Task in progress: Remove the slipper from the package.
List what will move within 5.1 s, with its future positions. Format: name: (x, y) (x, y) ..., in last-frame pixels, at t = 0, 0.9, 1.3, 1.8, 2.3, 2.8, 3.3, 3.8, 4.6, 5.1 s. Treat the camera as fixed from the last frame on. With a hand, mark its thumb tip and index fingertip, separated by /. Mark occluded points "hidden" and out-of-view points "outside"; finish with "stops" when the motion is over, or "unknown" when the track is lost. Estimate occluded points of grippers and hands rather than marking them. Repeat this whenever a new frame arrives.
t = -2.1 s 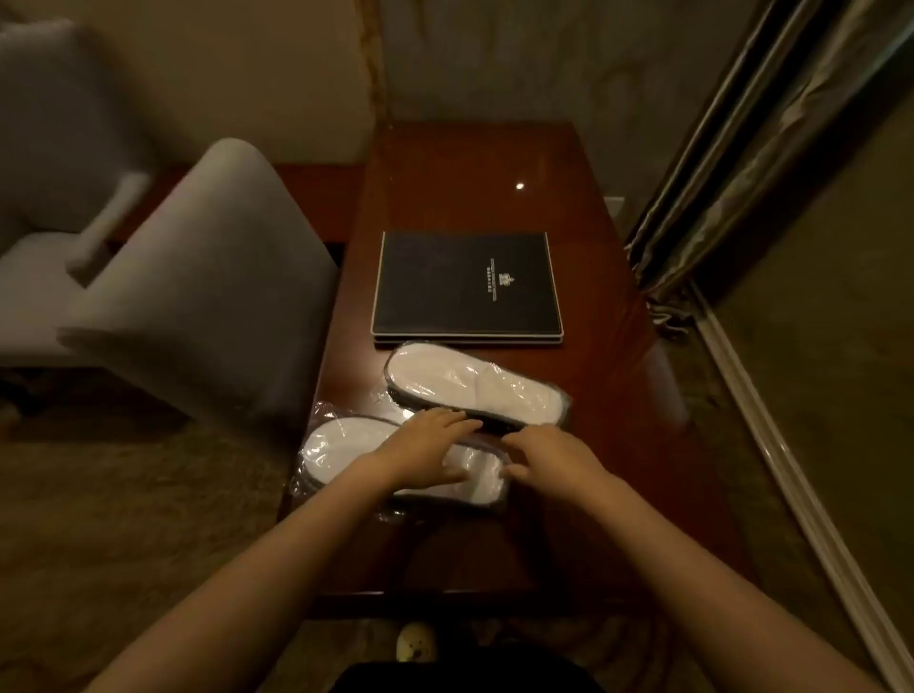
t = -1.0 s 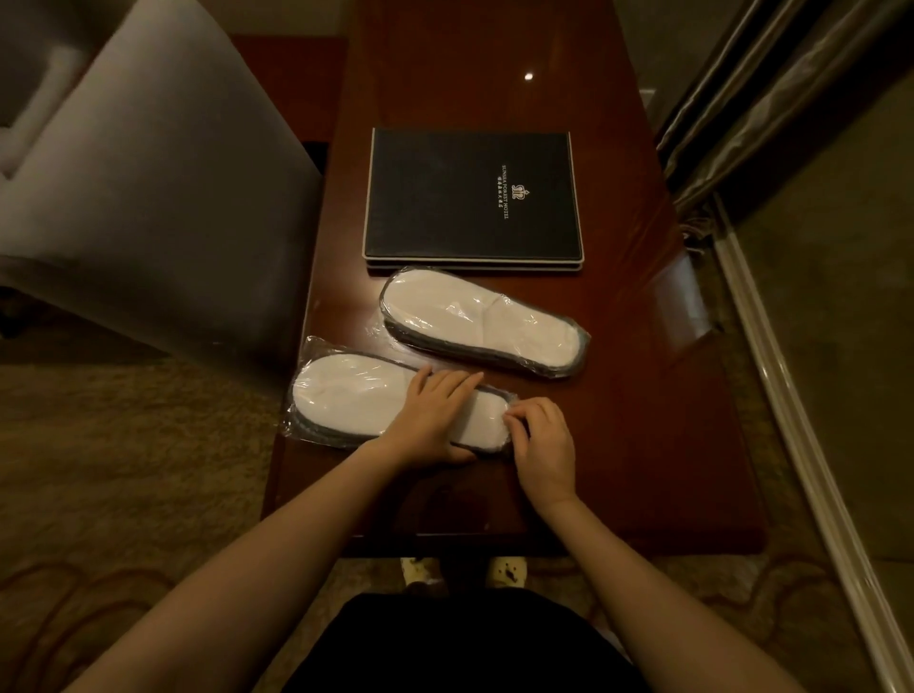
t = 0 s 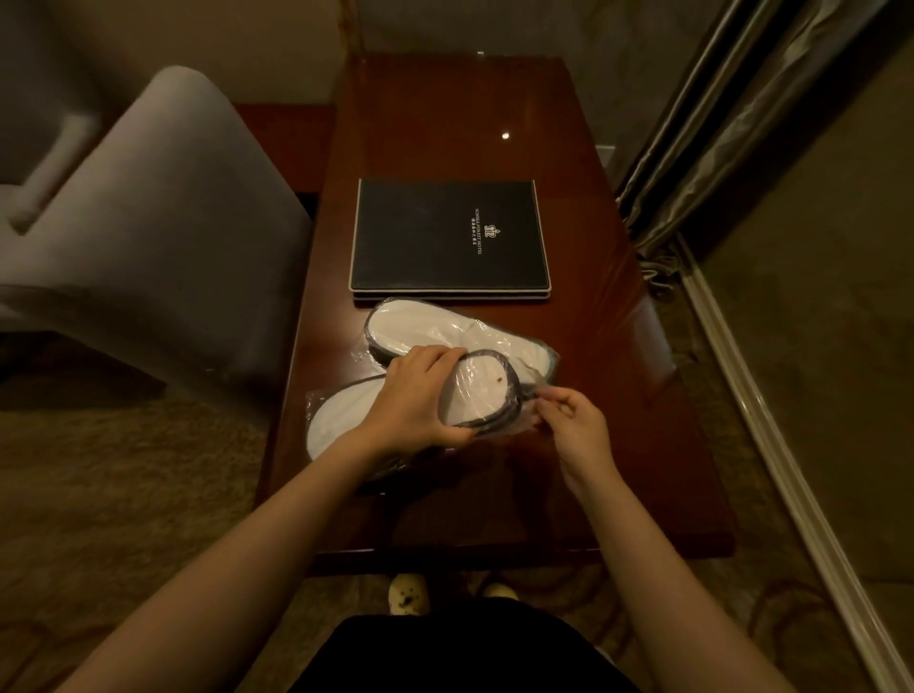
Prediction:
white slipper with dark trim: (464, 393) (474, 406) (504, 380) (534, 381) (597, 361) (590, 257) (538, 242) (527, 238) (567, 207) (567, 207)
stacked pair of white slippers: (450, 332) (450, 332) (450, 332) (450, 332) (450, 332) (450, 332) (450, 332) (504, 265) (557, 243) (655, 229)
clear plastic slipper bag: (360, 414) (363, 414) (429, 411) (434, 389) (432, 370) (422, 405) (425, 436) stops
clear plastic slipper bag: (457, 333) (457, 333) (457, 333) (457, 333) (457, 333) (457, 333) (457, 333) (508, 270) (565, 242) (689, 221)
left hand: (480, 429)/(465, 347) (497, 437)/(479, 336) (477, 425)/(457, 325) (462, 348)/(463, 290) (444, 332)/(450, 309) (442, 351)/(450, 346) (470, 357)/(472, 337) (481, 391)/(512, 324) (513, 374)/(534, 296) (505, 350)/(516, 253)
right hand: (540, 402)/(533, 390) (492, 364)/(499, 353) (556, 300)/(555, 306) (545, 313)/(538, 306) (599, 298)/(582, 289) (625, 249)/(619, 239) (566, 255)/(567, 249) (553, 266)/(558, 261) (567, 331)/(568, 332) (619, 288)/(617, 283)

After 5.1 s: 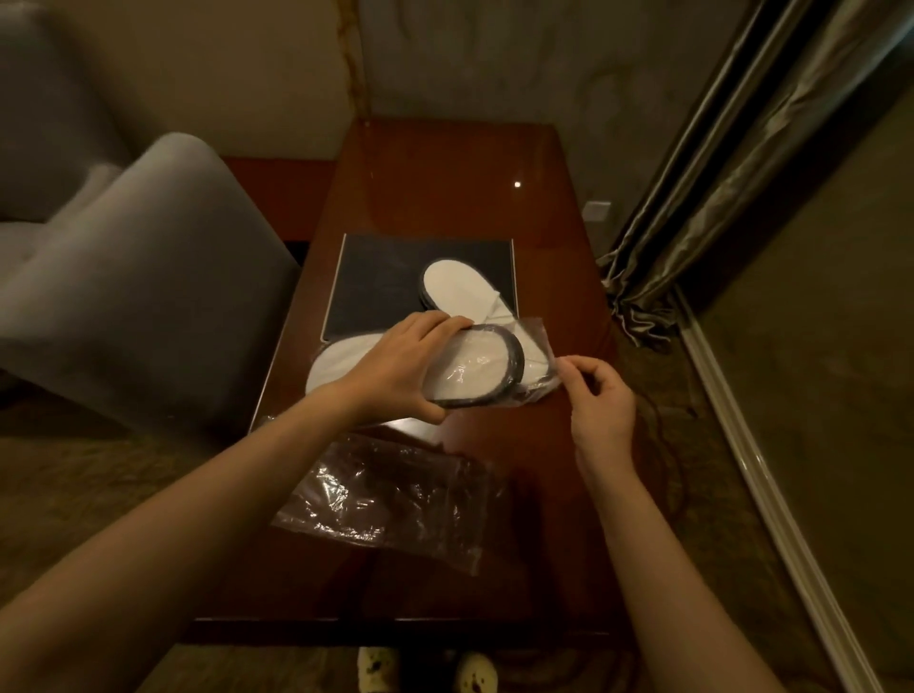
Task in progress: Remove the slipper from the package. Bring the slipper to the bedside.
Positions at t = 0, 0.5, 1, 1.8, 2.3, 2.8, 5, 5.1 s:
white slipper with dark trim: (471, 297) (471, 297) (471, 297) (471, 297) (471, 297) (471, 297) (504, 303) (506, 299)
stacked pair of white slippers: (436, 367) (406, 382) (414, 414) (421, 378) (471, 366) (462, 385) (587, 297) (589, 292)
clear plastic slipper bag: (451, 367) (428, 378) (422, 396) (417, 352) (388, 326) (383, 325) (462, 440) (462, 440)
left hand: (451, 415)/(466, 319) (440, 414)/(452, 315) (436, 431)/(454, 320) (416, 379)/(448, 345) (421, 376)/(428, 336) (380, 375)/(419, 339) (479, 343)/(474, 341) (477, 341)/(476, 335)
right hand: (565, 359)/(561, 354) (550, 391)/(562, 372) (508, 351)/(517, 321) (527, 311)/(519, 303) (578, 322)/(570, 311) (514, 348)/(531, 364) (577, 341)/(575, 337) (578, 335)/(576, 332)

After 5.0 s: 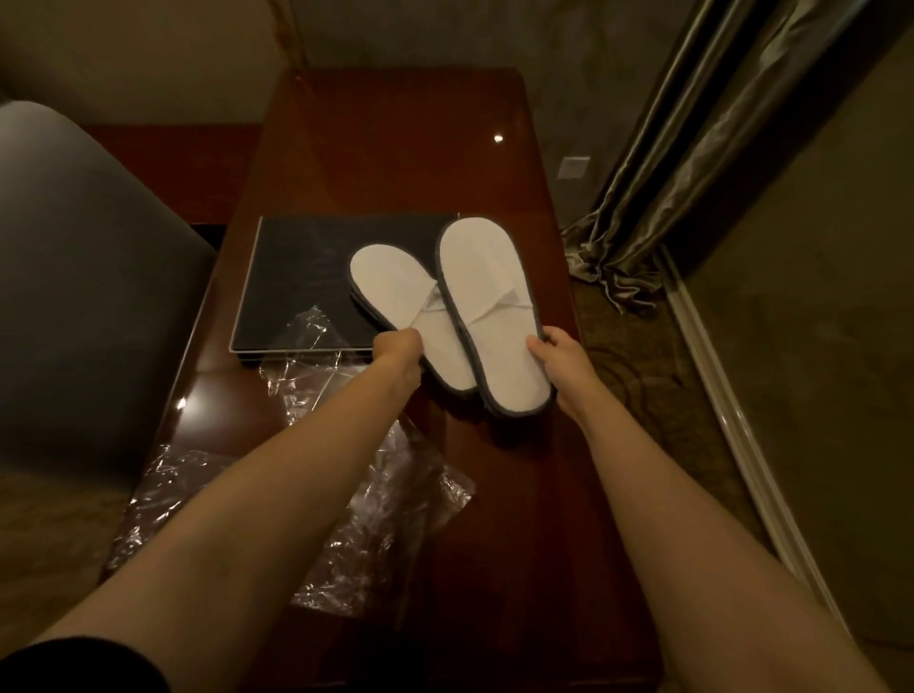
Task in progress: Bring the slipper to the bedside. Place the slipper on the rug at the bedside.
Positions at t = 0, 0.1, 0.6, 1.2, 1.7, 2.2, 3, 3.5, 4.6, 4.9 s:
white slipper with dark trim: (411, 312) (411, 307) (284, 261) outside hidden outside outside outside outside outside
stacked pair of white slippers: (493, 314) (490, 307) (405, 242) outside outside outside outside outside outside outside
left hand: (414, 344)/(413, 338) (410, 342)/(414, 332) (310, 292)/(299, 275) outside outside outside outside outside outside outside
right hand: (527, 337)/(527, 330) (527, 330)/(527, 324) (448, 275)/(447, 267) outside outside outside outside outside outside outside

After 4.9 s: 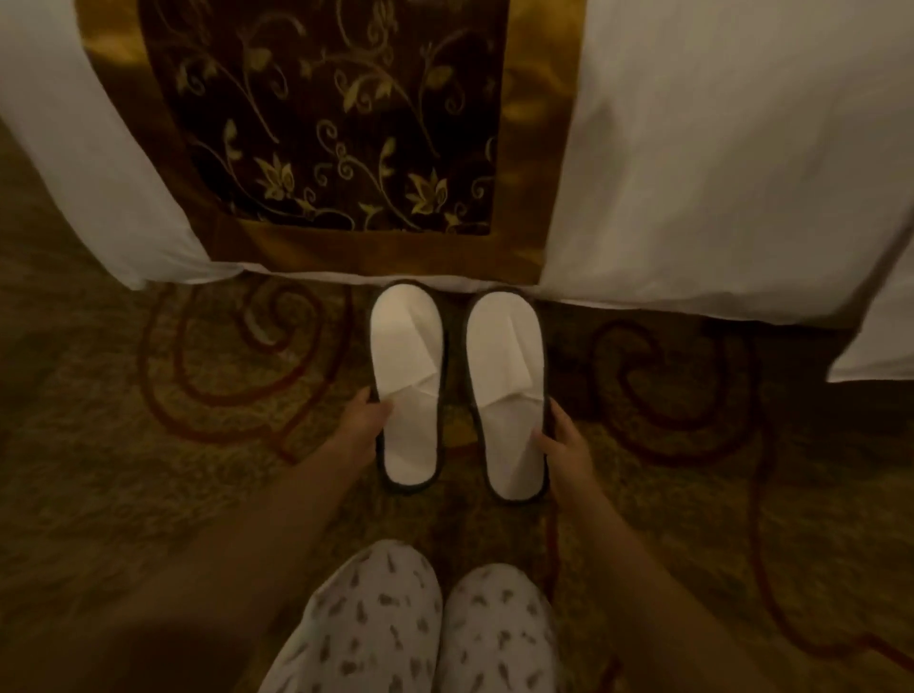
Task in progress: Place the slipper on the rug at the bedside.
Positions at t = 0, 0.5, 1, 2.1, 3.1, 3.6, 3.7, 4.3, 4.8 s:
white slipper with dark trim: (407, 384) (413, 395) (446, 419) hidden outside outside outside outside outside
stacked pair of white slippers: (508, 394) (495, 423) (493, 456) (493, 456) hidden hidden hidden hidden hidden
left hand: (390, 403)/(385, 385) (394, 406)/(396, 390) (442, 419)/(442, 391) unknown
right hand: (533, 426)/(547, 400) (515, 442)/(521, 420) (450, 405)/(451, 370) unknown

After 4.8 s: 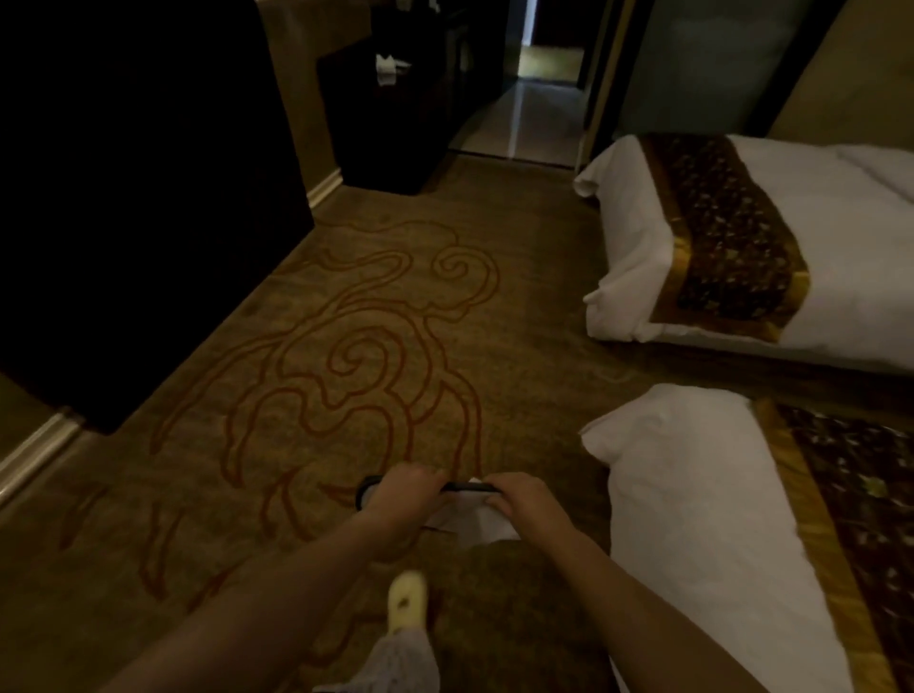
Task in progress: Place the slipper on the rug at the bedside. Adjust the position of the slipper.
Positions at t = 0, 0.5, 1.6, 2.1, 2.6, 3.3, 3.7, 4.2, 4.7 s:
white slipper with dark trim: (463, 512) (534, 331) (720, 242) (807, 256) (888, 288) (828, 389) (806, 402) (819, 431) (814, 429)
white slipper with dark trim: hidden hidden hidden hidden hidden hidden (785, 406) (780, 407) (767, 409)
left hand: (449, 489)/(435, 485) (529, 320)/(518, 322) (720, 237)/(711, 242) (808, 250)/(796, 254) (888, 288)/(880, 298) (815, 381)/(820, 393) (795, 396)/(796, 408) (776, 389)/(778, 398) (766, 390)/(768, 399)
right hand: (485, 491)/(474, 475) (552, 324)/(548, 320) (734, 249)/(733, 253) (823, 266)/(820, 269) (911, 286)/(900, 284) (813, 389)/(842, 397) (795, 404)/(820, 410) (804, 432)/(835, 438) (798, 433)/(825, 433)

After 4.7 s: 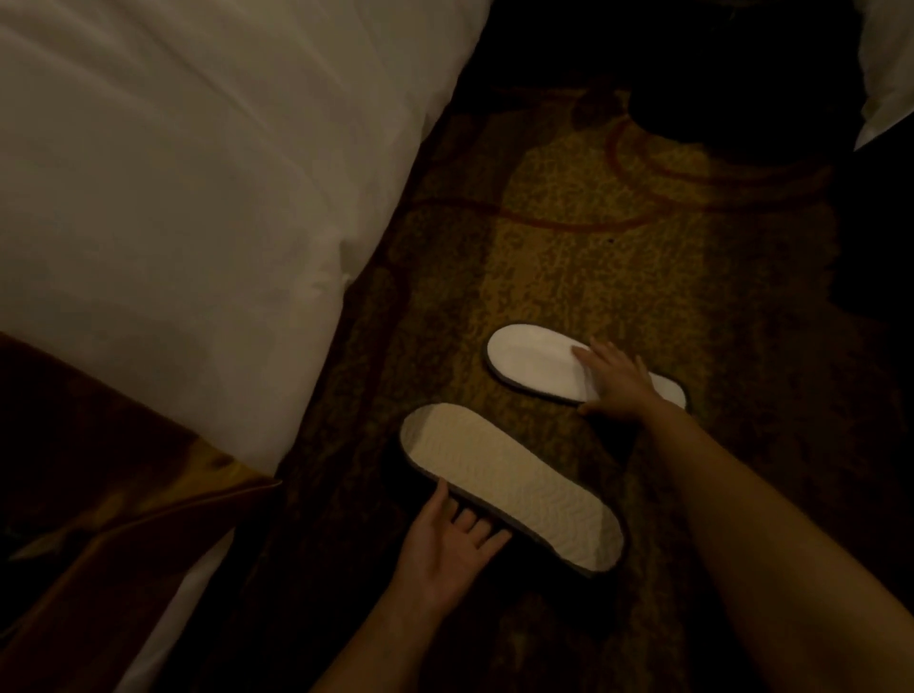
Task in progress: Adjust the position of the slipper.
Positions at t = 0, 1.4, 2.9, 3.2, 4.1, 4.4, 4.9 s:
white slipper with dark trim: (571, 370) (583, 386) (583, 376) (583, 372) (593, 372) stops
white slipper with dark trim: (511, 486) (574, 518) (553, 531) (553, 531) (551, 531) (556, 530) (598, 554)
left hand: (455, 476)/(483, 474) (492, 465)/(466, 421) (526, 384)/(504, 345) (538, 392)/(516, 360) (542, 501)/(527, 447) (538, 497)/(526, 451) (511, 555)/(487, 477)
right hand: (573, 408)/(574, 342) (608, 524)/(584, 503) (645, 450)/(651, 405) (661, 448)/(665, 401) (583, 575)/(591, 479) (582, 575)/(596, 483) (650, 678)/(725, 592)

